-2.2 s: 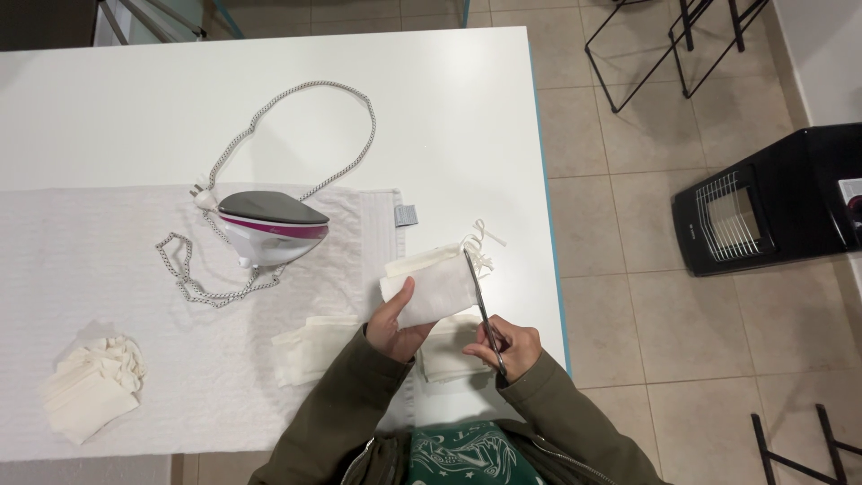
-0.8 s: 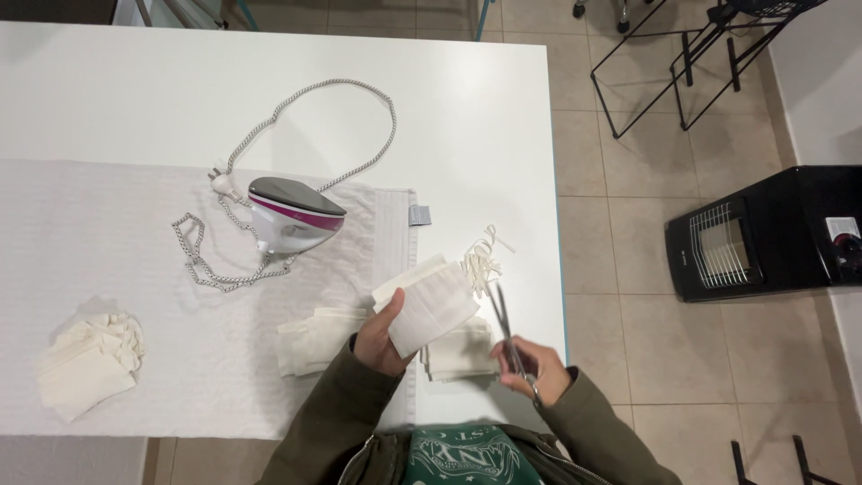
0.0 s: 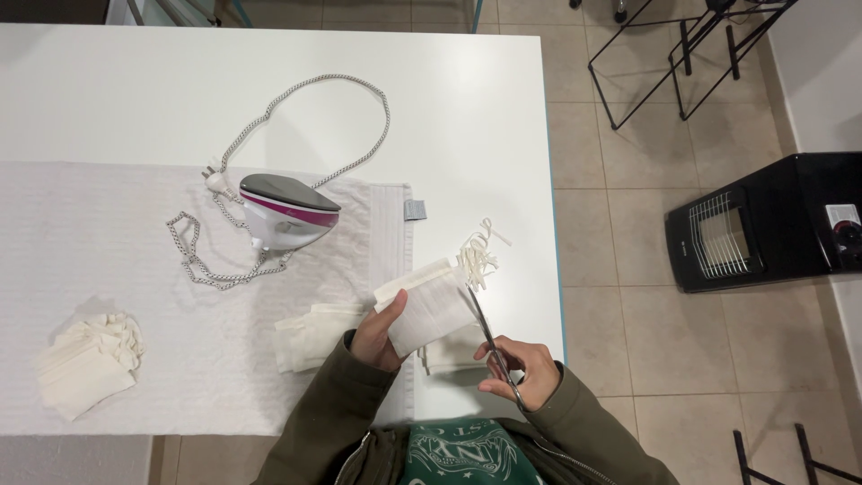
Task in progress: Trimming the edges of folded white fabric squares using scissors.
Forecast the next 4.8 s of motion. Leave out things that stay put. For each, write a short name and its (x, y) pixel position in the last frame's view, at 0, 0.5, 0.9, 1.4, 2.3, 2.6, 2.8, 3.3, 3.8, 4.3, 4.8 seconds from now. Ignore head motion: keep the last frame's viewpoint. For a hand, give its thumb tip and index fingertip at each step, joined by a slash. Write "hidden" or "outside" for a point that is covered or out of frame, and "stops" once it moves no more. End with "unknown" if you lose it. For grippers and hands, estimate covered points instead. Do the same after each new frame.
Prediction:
metal scissors: (490, 339) (492, 337) (492, 334) (494, 310) (522, 302) (505, 300) (490, 298) (473, 292) (500, 299) (473, 351) (469, 344)
folded white fabric square: (427, 309) (432, 305) (440, 308) (454, 287) (435, 345) stops
folded white fabric square: (318, 338) (318, 338) (318, 338) (318, 338) (318, 338) (321, 322) (329, 325) (391, 354) (406, 325) (397, 306) (395, 306)
left hand: (402, 292)/(431, 280) (402, 287)/(431, 281) (410, 292)/(439, 285) (427, 271)/(453, 271) (360, 307)/(357, 292) (350, 309)/(345, 299) (355, 320)/(349, 312) (394, 331)/(397, 308) (392, 302)/(425, 287) (377, 287)/(406, 268) (379, 287)/(408, 266)
right hand: (478, 390)/(480, 361) (481, 381)/(490, 364) (479, 381)/(486, 357) (479, 344)/(491, 333) (509, 322)/(513, 329) (492, 326)/(496, 327) (471, 336)/(477, 323) (439, 335)/(460, 321) (478, 332)/(481, 317) (461, 398)/(456, 361) (456, 392)/(460, 364)

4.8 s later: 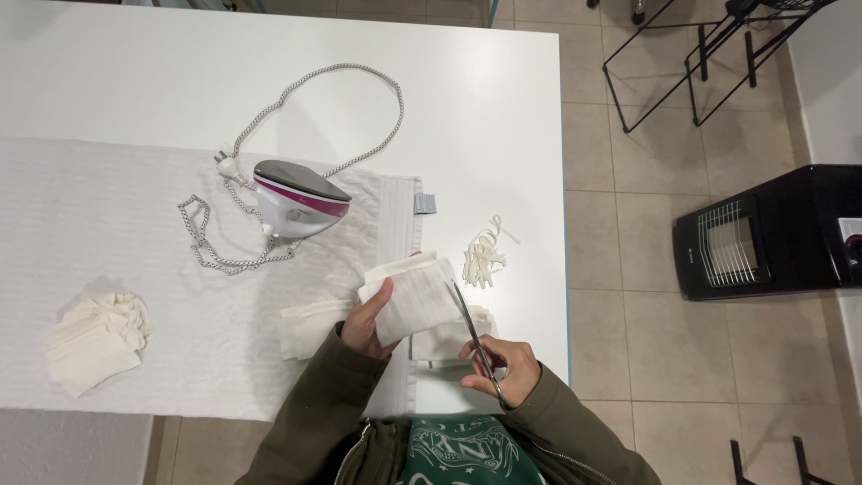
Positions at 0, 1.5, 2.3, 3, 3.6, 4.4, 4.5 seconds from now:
metal scissors: (475, 339) (487, 320) (523, 259) (502, 326) (495, 347) stops
folded white fabric square: (412, 298) (453, 301) (457, 298) (418, 306) (423, 307) stops
left hand: (388, 278)/(417, 259) (418, 280)/(444, 268) (428, 288)/(442, 268) (405, 287)/(434, 276) (419, 298)/(438, 278) stops
right hand: (461, 387)/(466, 359) (468, 359)/(482, 347) (482, 290)/(499, 275) (484, 371)/(489, 339) (482, 396)/(484, 361) (484, 383)/(498, 374) (484, 386)/(498, 374)

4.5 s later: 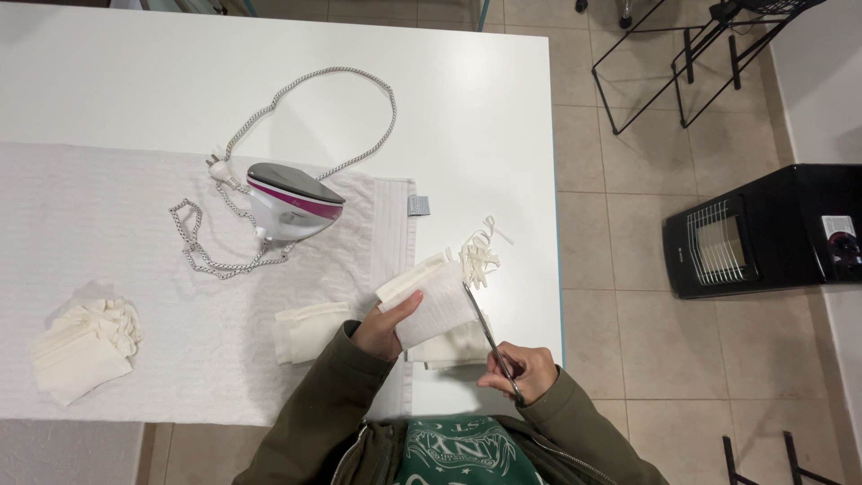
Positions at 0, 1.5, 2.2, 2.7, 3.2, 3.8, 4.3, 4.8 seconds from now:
metal scissors: (492, 341) (512, 308) (478, 295) (504, 272) (520, 296) (478, 349) (480, 344) (481, 341)
folded white fabric square: (427, 299) (441, 326) (448, 347) stops
folded white fabric square: (312, 331) (312, 331) (324, 324) (419, 341) (413, 315) (408, 304) (411, 306) (421, 303)
left hand: (417, 297)/(432, 280) (440, 334)/(432, 308) (359, 324)/(354, 315) (398, 333)/(428, 287) (401, 301)/(427, 289) (390, 293)/(414, 279) (397, 299)/(418, 280) (401, 294)/(420, 282)
right hand: (481, 385)/(495, 373) (500, 333)/(505, 336) (453, 339)/(462, 306) (460, 321)/(483, 309) (493, 322)/(502, 314) (462, 399)/(464, 362) (464, 385)/(475, 369) (466, 383)/(482, 371)

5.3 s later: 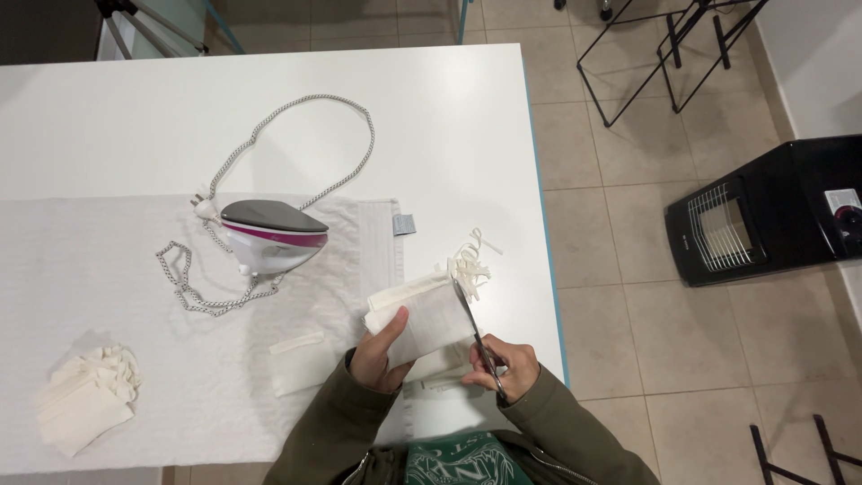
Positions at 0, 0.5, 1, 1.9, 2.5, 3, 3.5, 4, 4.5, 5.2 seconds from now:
metal scissors: (478, 338) (487, 328) (500, 281) (489, 369) (485, 356) (486, 354) (484, 334) (491, 311) (517, 307) (431, 323)
folded white fabric square: (419, 319) (429, 308) (437, 317) (403, 332) (397, 336) (401, 332) (423, 331) (417, 325) (430, 365) (430, 365)
folded white fabric square: (302, 364) (302, 364) (302, 364) (302, 364) (302, 364) (302, 364) (302, 364) (302, 364) (302, 364) (359, 360)
left hand: (401, 310)/(422, 297) (411, 302)/(430, 288) (413, 312)/(419, 291) (385, 307)/(423, 298) (385, 309)/(424, 300) (388, 306)/(426, 298) (410, 307)/(438, 298) (408, 307)/(425, 300) (405, 330)/(401, 305) (386, 353)/(380, 341)
right hand: (463, 381)/(477, 364) (471, 361)/(481, 357) (464, 307)/(482, 299) (488, 423)/(478, 384) (476, 411)/(484, 385) (475, 399)/(489, 389) (470, 382)/(484, 366) (479, 342)/(489, 343) (505, 331)/(509, 333) (409, 372)/(406, 327)

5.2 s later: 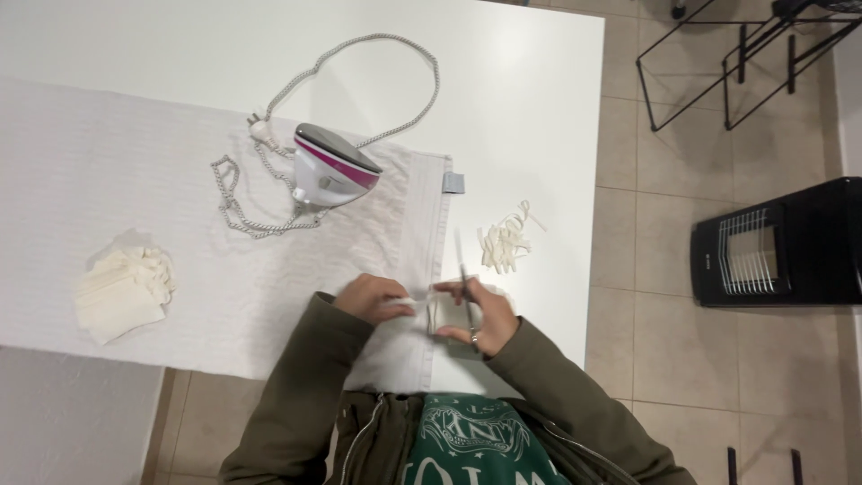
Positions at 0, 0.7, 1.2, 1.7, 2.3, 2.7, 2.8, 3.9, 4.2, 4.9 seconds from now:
metal scissors: (466, 291) (545, 271) (507, 346) (504, 340) (506, 343) (506, 339) (507, 338) (546, 281) (547, 263) (525, 336)
folded white fabric square: (393, 313) (473, 320) (445, 298) (443, 303) (446, 301) (447, 300) (451, 300) (478, 292) (488, 286) (451, 281)
left hand: (410, 313)/(406, 301) (451, 314)/(478, 284) (419, 283)/(446, 265) (418, 285)/(449, 270) (419, 283)/(453, 267) (420, 282)/(450, 271) (422, 283)/(451, 273) (456, 272)/(477, 271) (452, 277)/(464, 263) (423, 263)/(456, 258)
right hand: (436, 334)/(440, 290) (502, 304)/(522, 298) (497, 394)/(486, 349) (492, 387)/(490, 352) (489, 387)/(490, 350) (492, 380)/(500, 358) (492, 378)/(502, 360) (516, 304)/(525, 296) (509, 283)/(528, 277) (513, 378)/(508, 351)

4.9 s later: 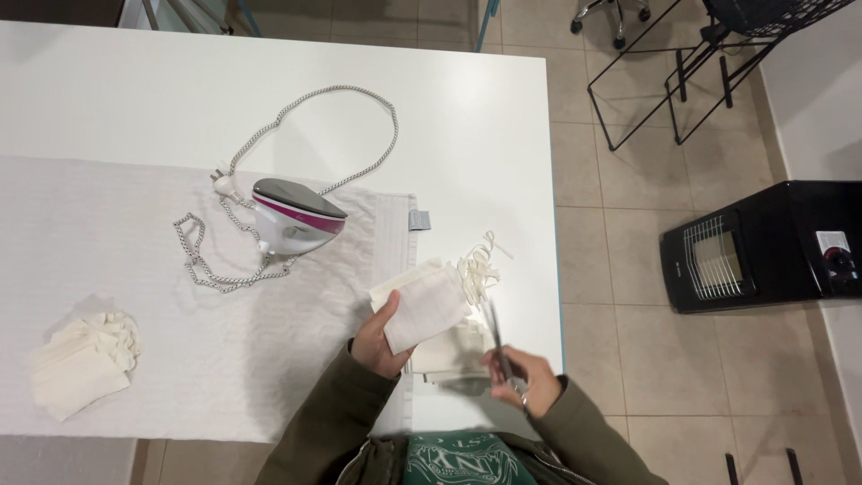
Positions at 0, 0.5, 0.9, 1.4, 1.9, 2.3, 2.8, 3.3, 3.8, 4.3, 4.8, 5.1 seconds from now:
metal scissors: (500, 353) (486, 355) (485, 350) (486, 350) (485, 333) (502, 285) (472, 248) (515, 193) (572, 258) (558, 280) (548, 299) (559, 320)
folded white fabric square: (420, 306) (422, 309) (426, 309) (437, 313) (444, 307) (444, 347) (438, 342) (441, 301) (451, 243) stops
stack of folded fabric squares: (450, 356) (450, 356) (450, 356) (450, 356) (450, 356) (450, 356) (437, 339) (442, 302) (452, 249) stops
pile of thin fabric trimmings: (475, 269) (475, 269) (475, 269) (475, 269) (475, 269) (475, 269) (476, 232) (474, 167) stops
pile of small cream fabric pieces: (85, 364) (85, 364) (85, 364) (85, 364) (85, 364) (85, 364) (85, 364) (85, 364) (85, 364) (99, 348) (255, 311) (410, 315)
left hand: (392, 290)/(426, 282) (397, 293)/(428, 286) (399, 294)/(429, 286) (408, 298)/(437, 292) (418, 295)/(441, 292) (434, 348)/(444, 337) (443, 406)/(457, 365) (449, 356)/(469, 315) (372, 276)/(382, 256) (168, 338)/(126, 317) (248, 321)/(244, 308) (401, 334)/(421, 308)
right hand: (490, 396)/(486, 369) (472, 399)/(472, 368) (470, 391)/(481, 375) (471, 394)/(482, 378) (467, 366)/(481, 361) (492, 305)/(486, 295) (467, 273)/(463, 267) (494, 206)/(488, 208) (557, 271)/(551, 278) (531, 300)/(531, 300) (521, 321)/(522, 306) (533, 343)/(539, 319)

